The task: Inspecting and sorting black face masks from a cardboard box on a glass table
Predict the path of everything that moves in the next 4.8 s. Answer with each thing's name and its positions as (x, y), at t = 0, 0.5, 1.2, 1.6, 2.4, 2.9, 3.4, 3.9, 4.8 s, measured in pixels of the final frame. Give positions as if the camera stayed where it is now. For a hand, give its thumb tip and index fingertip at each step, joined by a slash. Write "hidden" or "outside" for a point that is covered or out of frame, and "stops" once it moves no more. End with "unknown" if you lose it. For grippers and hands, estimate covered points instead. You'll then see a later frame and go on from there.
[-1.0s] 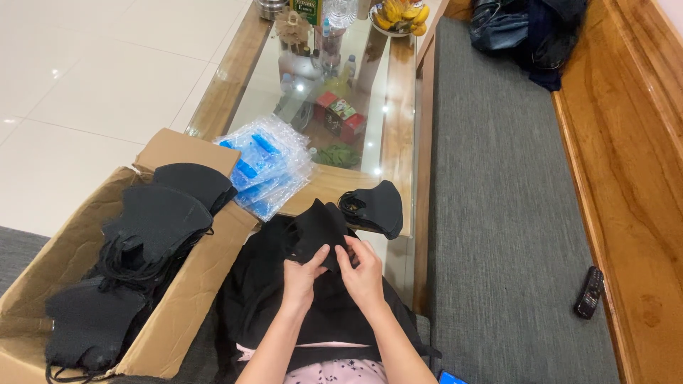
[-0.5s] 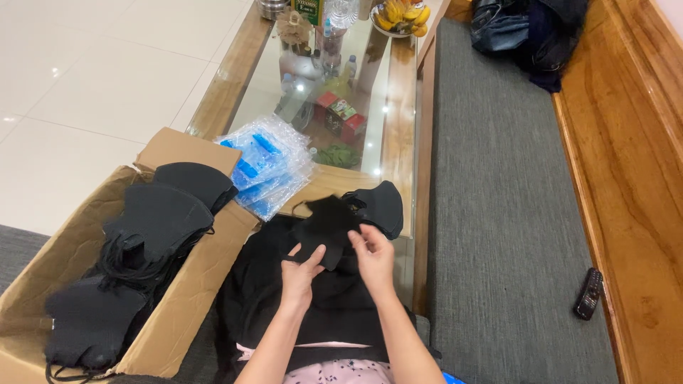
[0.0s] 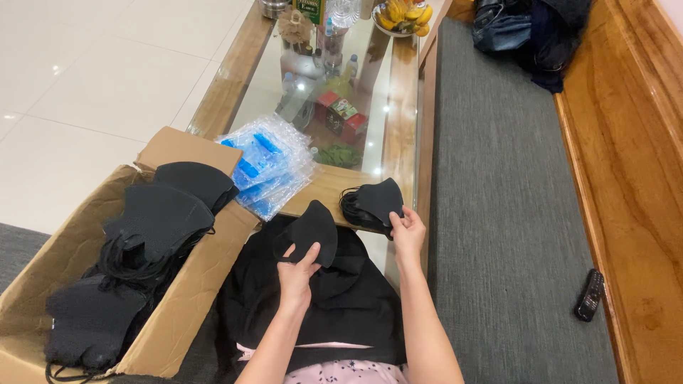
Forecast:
black face mask: (315, 231) (317, 231) (320, 232) (320, 233) (332, 238) (334, 241) (328, 234) (350, 206) (381, 201)
left hand: (321, 242)/(311, 236) (322, 243)/(312, 237) (325, 244)/(315, 238) (328, 244)/(317, 239) (333, 251)/(314, 250) (342, 251)/(321, 249) (332, 245)/(312, 244) (328, 249)/(304, 247) (325, 247)/(300, 246)
right hand: (392, 215)/(401, 208) (392, 218)/(403, 208) (394, 218)/(404, 209) (385, 224)/(392, 215) (352, 242)/(357, 225) (356, 240)/(360, 223) (343, 250)/(345, 240) (367, 220)/(370, 215) (392, 215)/(406, 205)

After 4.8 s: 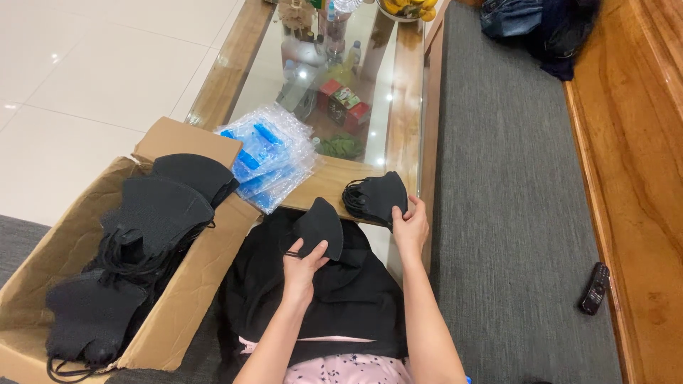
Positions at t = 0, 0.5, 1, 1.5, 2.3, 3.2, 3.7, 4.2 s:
black face mask: (320, 227) (321, 228) (323, 226) (324, 225) (377, 183) (384, 197) hidden hidden
left hand: (327, 241)/(302, 239) (329, 242)/(303, 239) (330, 241)/(306, 238) (331, 242)/(310, 239) (332, 254)/(328, 245) (332, 250)/(330, 243) (354, 202)/(346, 166) (360, 205)/(375, 172)
right hand: (395, 208)/(410, 198) (396, 209)/(411, 201) (350, 237)/(351, 230) (340, 248)/(337, 244) (387, 205)/(393, 198) (387, 210)/(412, 200) (374, 208)/(387, 195) (366, 209)/(375, 192)

